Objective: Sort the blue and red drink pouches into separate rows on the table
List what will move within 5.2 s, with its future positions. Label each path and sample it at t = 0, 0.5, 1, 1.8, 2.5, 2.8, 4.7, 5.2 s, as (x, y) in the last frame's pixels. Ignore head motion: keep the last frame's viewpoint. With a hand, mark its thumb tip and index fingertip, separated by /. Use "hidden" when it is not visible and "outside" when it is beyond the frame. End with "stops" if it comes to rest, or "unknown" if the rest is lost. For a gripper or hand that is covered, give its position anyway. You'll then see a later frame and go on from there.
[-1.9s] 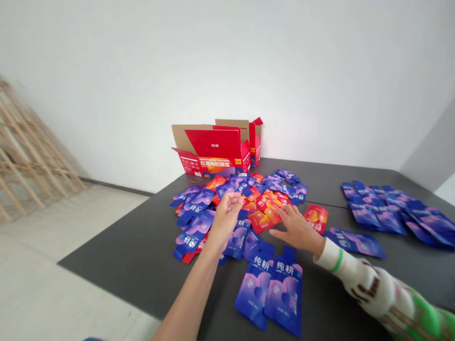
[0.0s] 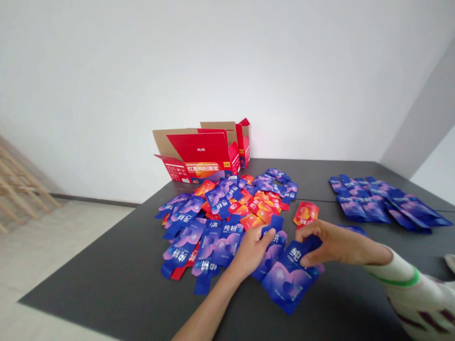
blue drink pouch: (292, 275) (273, 265) (274, 258) (278, 250) (316, 197) (324, 184) stops
left hand: (276, 228)/(272, 244) (283, 235)/(285, 244) (278, 228)/(282, 237) (268, 223)/(267, 234) (270, 224)/(267, 218) (265, 220)/(264, 215) (231, 204)/(234, 205) (223, 208)/(228, 207)
right hand: (300, 264)/(303, 254) (278, 245)/(289, 244) (280, 229)/(285, 233) (279, 230)/(276, 236) unknown

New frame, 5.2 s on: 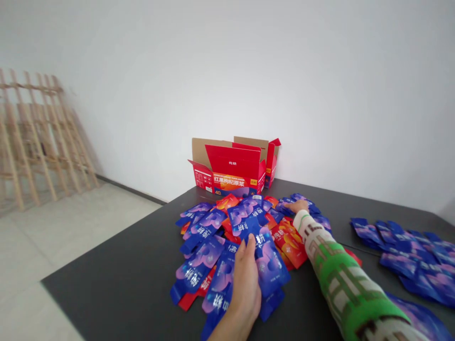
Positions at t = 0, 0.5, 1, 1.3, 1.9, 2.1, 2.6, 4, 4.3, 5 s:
blue drink pouch: (293, 206) (295, 201) (289, 297) (301, 303) (315, 318) (329, 338) outside (386, 231) hidden hidden
left hand: (252, 234)/(255, 233) (250, 235)/(254, 233) (281, 246)/(278, 246) (278, 243)/(279, 248) (280, 250)/(269, 239) (292, 257)/(285, 244) (293, 256)/(294, 268) (297, 263)/(289, 249) (295, 262)/(288, 249) (288, 257)/(284, 245)

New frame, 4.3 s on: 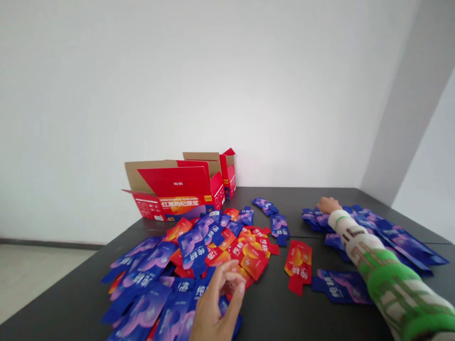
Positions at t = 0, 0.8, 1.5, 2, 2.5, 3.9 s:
blue drink pouch: (267, 207) (270, 208) (268, 325) (232, 298) hidden hidden
blue drink pouch: (260, 203) (262, 202) (302, 330) (286, 245) (243, 306) (320, 246)
left hand: (242, 284)/(238, 269) (236, 281)/(235, 265) (276, 333)/(266, 287) (234, 276)/(228, 252) unknown

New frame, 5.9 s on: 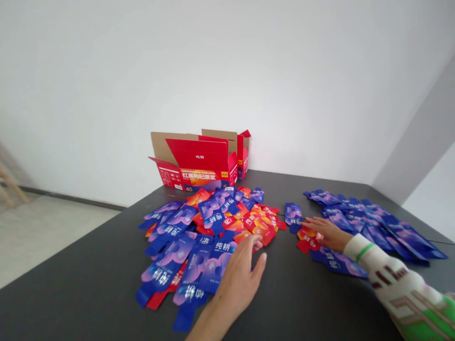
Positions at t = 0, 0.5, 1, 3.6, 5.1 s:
red drink pouch: (310, 237) (320, 229) (273, 291) (353, 221) (353, 221)
red drink pouch: hidden hidden (264, 229) hidden (260, 257)
left hand: (262, 255)/(264, 242) (268, 255)/(268, 241) (273, 255)/(271, 258) (253, 242)/(253, 239) (256, 243)/(247, 230)
right hand: (319, 238)/(306, 227) (310, 226)/(309, 221) (270, 270)/(262, 249) unknown

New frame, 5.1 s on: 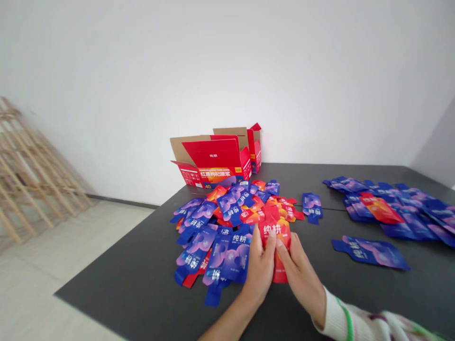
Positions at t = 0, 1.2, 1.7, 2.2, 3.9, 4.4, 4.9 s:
red drink pouch: (380, 208) (380, 208) (380, 208) (365, 195) (283, 236) (278, 233) (292, 280)
red drink pouch: (276, 244) hidden (329, 198) (332, 200) hidden hidden (277, 238)
left hand: (270, 232)/(262, 220) (276, 229)/(269, 223) (275, 228)/(269, 223) (274, 230)/(271, 225) (281, 232)/(290, 241) (276, 227)/(285, 234) (289, 244)/(281, 230)

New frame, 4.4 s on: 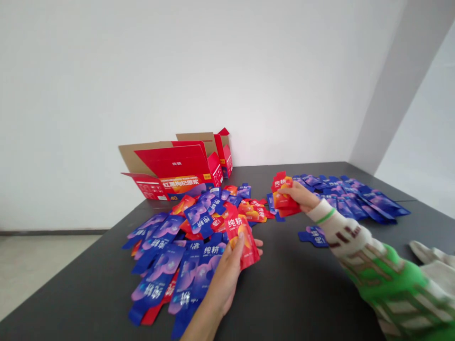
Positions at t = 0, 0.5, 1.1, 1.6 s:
red drink pouch: (242, 240) (257, 284) (247, 273) (246, 275)
red drink pouch: hidden (249, 243) (235, 238) (238, 241)
blue drink pouch: (316, 237) (316, 237) (322, 236) (298, 214)
left hand: (245, 232)/(255, 238) (258, 247)/(251, 234) (246, 240)/(238, 232) (246, 239)/(240, 236)

